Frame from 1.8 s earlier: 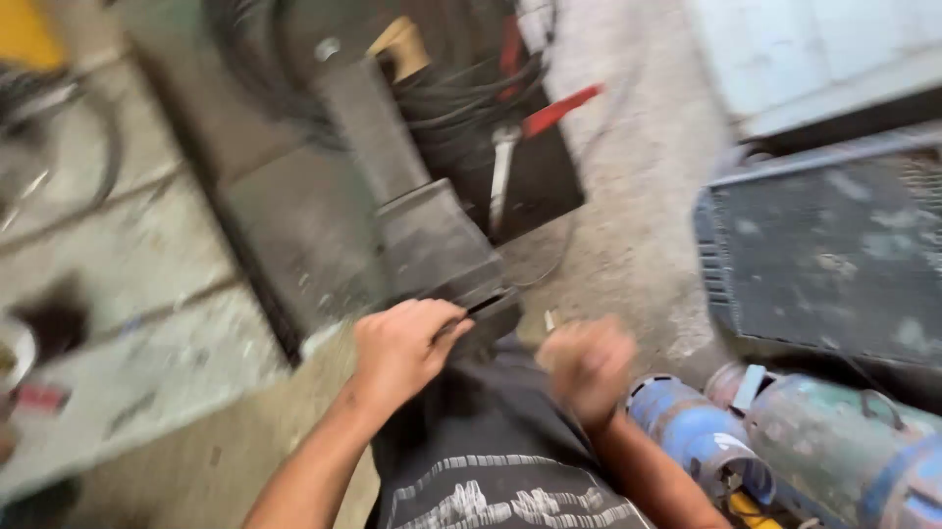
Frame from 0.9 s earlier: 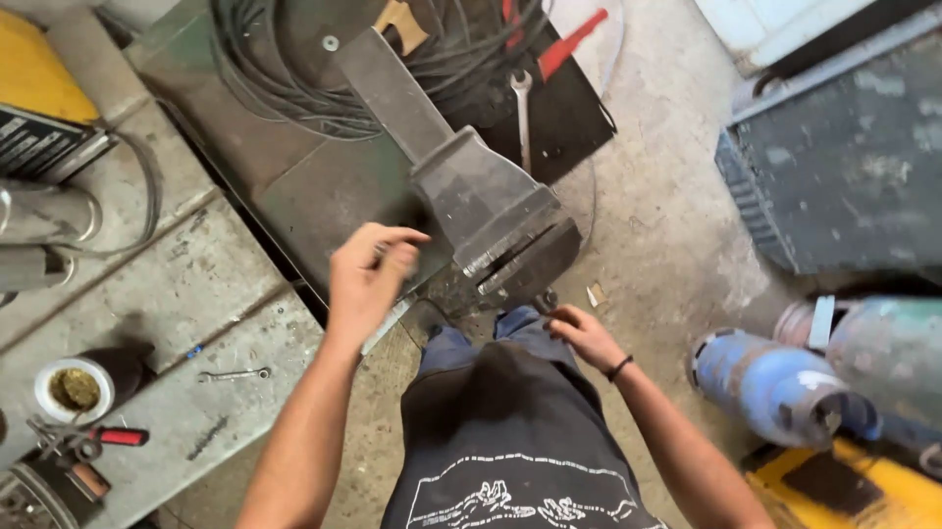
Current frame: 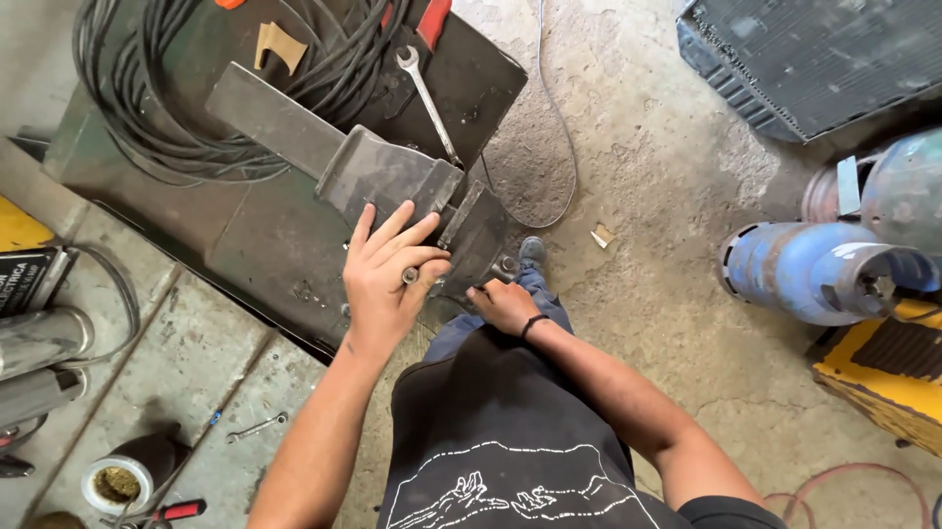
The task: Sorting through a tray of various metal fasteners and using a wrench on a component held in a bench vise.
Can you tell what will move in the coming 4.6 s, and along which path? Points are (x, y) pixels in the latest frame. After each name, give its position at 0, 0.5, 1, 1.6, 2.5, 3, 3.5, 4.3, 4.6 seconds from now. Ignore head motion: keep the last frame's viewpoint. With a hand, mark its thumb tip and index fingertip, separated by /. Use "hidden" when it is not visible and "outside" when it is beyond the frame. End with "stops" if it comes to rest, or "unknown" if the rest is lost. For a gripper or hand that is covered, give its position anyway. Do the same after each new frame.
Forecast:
steel vise handle bar: (474, 297) (546, 206) (482, 330) (482, 330) (567, 219) (479, 300) (493, 328) (537, 248) (531, 253)
threaded metal component with round flange: (411, 275) (409, 260) (421, 250) (419, 252) (430, 252) (421, 259) (414, 259) (401, 256) (394, 251)
left hand: (452, 264)/(448, 257) (434, 271)/(408, 241) (443, 246)/(410, 246) (444, 238)/(415, 244) (449, 242)/(420, 248) (420, 261)/(419, 245) (420, 271)/(421, 245) (417, 268)/(412, 239) (411, 263)/(400, 232)
right hand: (469, 291)/(478, 298) (561, 196)/(552, 172) (522, 210)/(518, 186) (517, 184)/(470, 177) (581, 175)/(604, 158) (469, 345)/(447, 327) (462, 372)/(458, 337) (541, 266)/(547, 210) (660, 185)/(600, 174)

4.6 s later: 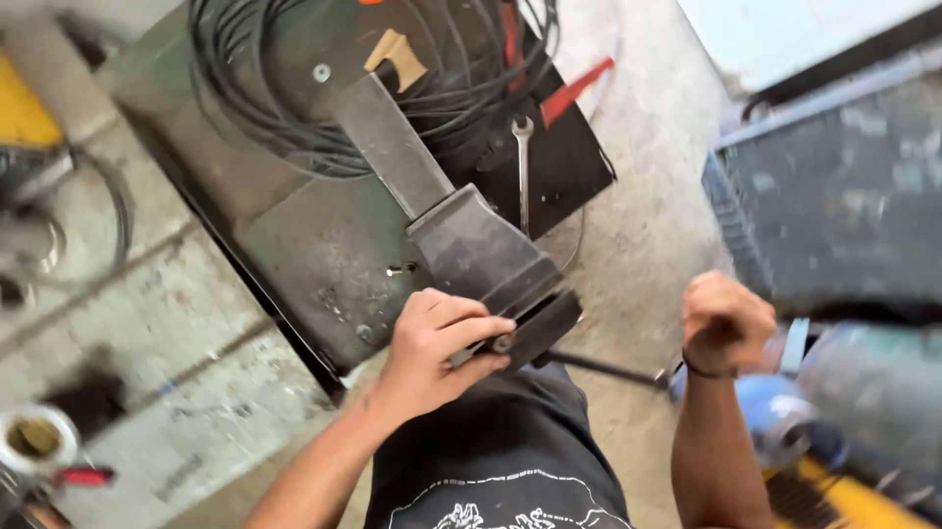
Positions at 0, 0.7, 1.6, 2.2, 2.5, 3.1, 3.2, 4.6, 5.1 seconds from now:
steel vise handle bar: (603, 369) (603, 369) (603, 369) (603, 369) (603, 369) (603, 369) (603, 369) (623, 340) (619, 296)
large silver combination wrench: (524, 179) hidden (493, 273) (552, 299) (572, 378) (567, 390) (571, 384) (541, 407) (543, 403)
left hand: (511, 358)/(511, 326) (472, 367)/(459, 341) (496, 353)/(486, 343) (484, 343)/(496, 339) (479, 356)/(493, 342) (490, 351)/(494, 339) (491, 349)/(497, 338) (684, 341)/(668, 325) (641, 282)/(653, 281)
right hand: (762, 376)/(686, 323) (562, 250)/(583, 260) (491, 339)/(504, 273) (548, 325)/(531, 293) (628, 428)/(607, 420) (594, 441)/(607, 444) (598, 434)/(612, 439) (549, 488)/(563, 471) (557, 483)/(575, 469)

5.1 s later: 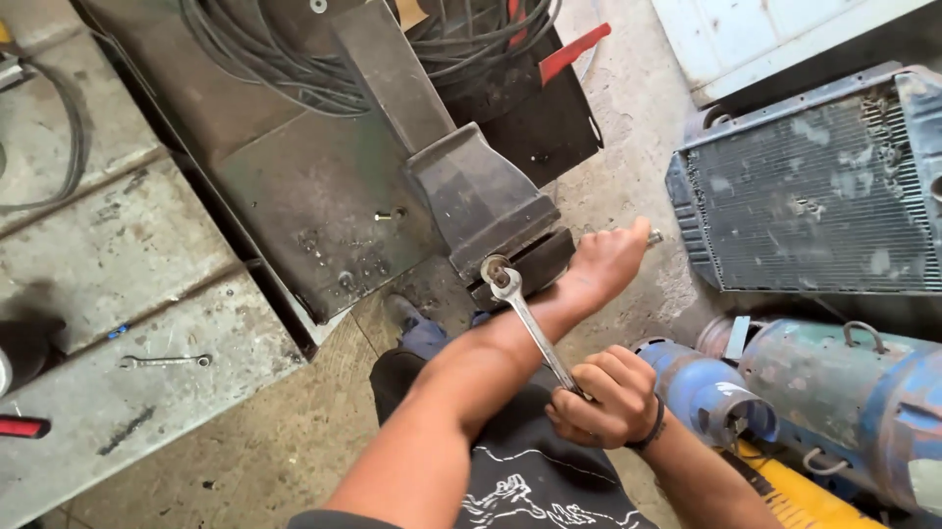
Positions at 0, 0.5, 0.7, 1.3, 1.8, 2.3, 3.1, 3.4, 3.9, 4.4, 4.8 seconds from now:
large silver combination wrench: (537, 335) (529, 336) (503, 349) (472, 338) (444, 317) (452, 215) (557, 209) (567, 222) (583, 287) (574, 282) (565, 306)
left hand: (622, 246)/(633, 246) (548, 372)/(573, 363) (452, 289)/(459, 250) (479, 273)/(500, 273) (496, 285)/(503, 269) (508, 282)/(491, 276) (506, 291)/(504, 268) (505, 292)/(501, 267) (495, 298)/(502, 267) (506, 283)/(513, 263) (499, 282)/(511, 264)
right hand: (551, 404)/(567, 396) (530, 396)/(543, 395) (476, 407)/(497, 421) (409, 397)/(454, 374) (343, 361)/(361, 373) (345, 136)/(377, 150) (588, 129)/(596, 152) (578, 211)/(621, 170) (600, 298)/(645, 294) (589, 283)/(617, 319) (579, 315)/(597, 354)

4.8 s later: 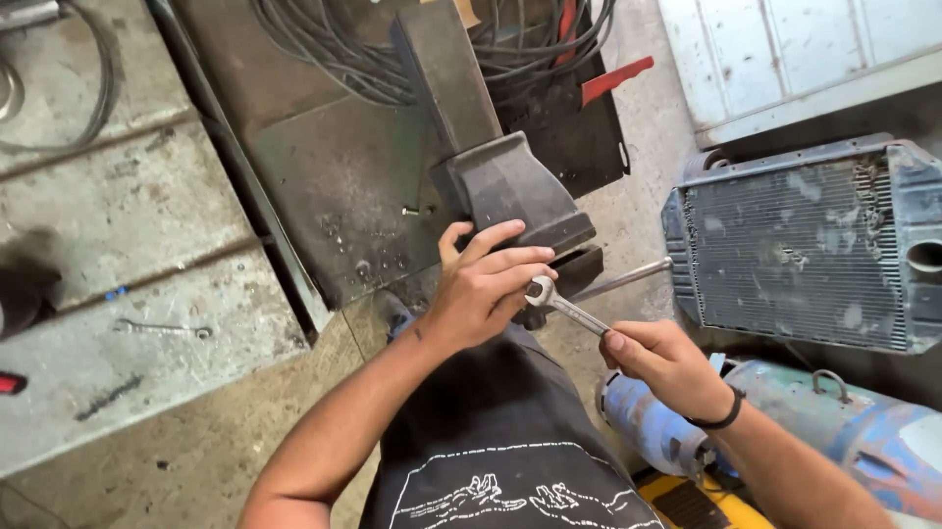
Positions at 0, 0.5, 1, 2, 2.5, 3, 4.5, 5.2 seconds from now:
large silver combination wrench: (592, 322) (614, 306) (597, 311) (607, 291) (553, 219) (484, 354) (746, 235) (693, 237)
small dark metal nut: hidden hidden hidden hidden hidden hidden (541, 284) (397, 252)
left hand: (538, 290)/(549, 274) (532, 282)/(547, 270) (530, 281)/(554, 263) (546, 300)/(551, 267) (556, 300)/(540, 260) (536, 285)/(548, 276) (576, 271)/(534, 280) (388, 271)/(397, 251)
right hand: (605, 331)/(616, 372) (623, 318)/(667, 336) (609, 320)/(645, 337) (618, 307)/(649, 287) (548, 180)/(555, 141) (354, 413)/(382, 409) (772, 216)/(721, 228) (691, 232)/(661, 244)

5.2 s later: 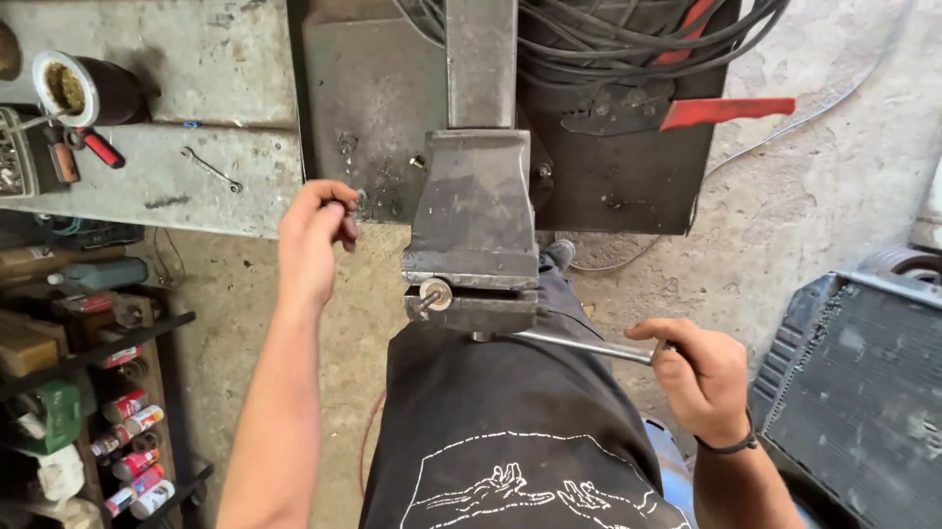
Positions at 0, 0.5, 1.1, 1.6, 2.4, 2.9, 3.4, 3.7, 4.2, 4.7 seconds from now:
large silver combination wrench: (670, 353) (659, 346) (522, 388) (442, 345) (475, 319) (458, 334) (448, 346) (405, 439) (288, 404) (195, 225)
small brass-headed bolt: (417, 162) (417, 162) (390, 181) (408, 319) (412, 301) (402, 305) (393, 313) (321, 403) (232, 420) hidden
small dark metal nut: (355, 203) (393, 184) hidden hidden hidden hidden hidden hidden hidden hidden
left hand: (338, 217)/(353, 202) (402, 188)/(392, 184) (386, 184)/(383, 171) (395, 322)/(406, 319) (410, 304)/(415, 288) (411, 303)/(414, 285) (407, 311)/(408, 295) (371, 344)/(374, 293) (331, 341)/(339, 337) (199, 372)/(209, 365)
right hand: (665, 347)/(635, 337) (644, 337)/(631, 326) (487, 362)/(496, 355) (412, 321)/(416, 296) (420, 307)/(428, 288) (410, 308)/(411, 291) (405, 315)/(400, 299) (345, 408)/(350, 408) (251, 421)/(255, 408) (172, 242)/(189, 224)

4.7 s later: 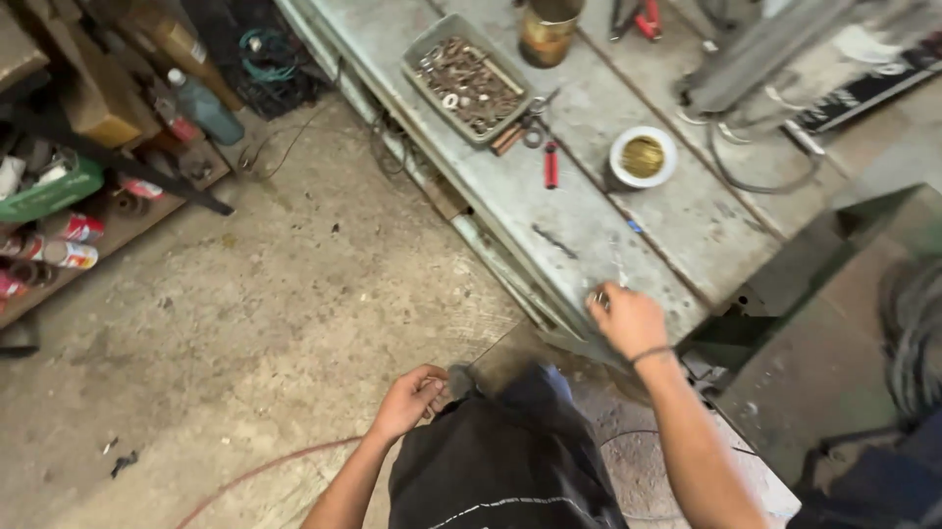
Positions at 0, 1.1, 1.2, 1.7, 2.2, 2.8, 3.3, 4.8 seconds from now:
large silver combination wrench: (603, 301) (555, 203) (549, 206) (522, 165) (525, 156) stops
rectangular tray of metal fasteners: (467, 82) (467, 82) (467, 82) (466, 88) (469, 67) (470, 65) (470, 74) (471, 57)
left hand: (440, 382)/(448, 381) (444, 60)/(468, 58) (456, 35)/(474, 34) outside/(462, 6) outside outside/(423, 1) outside outside/(439, 4)
right hand: (589, 301)/(601, 297) (528, 184)/(538, 177) (523, 185)/(535, 177) (472, 141)/(495, 147) (490, 101)/(505, 104) (447, 59)/(465, 67) (451, 87)/(469, 100) (400, 45)/(438, 60)

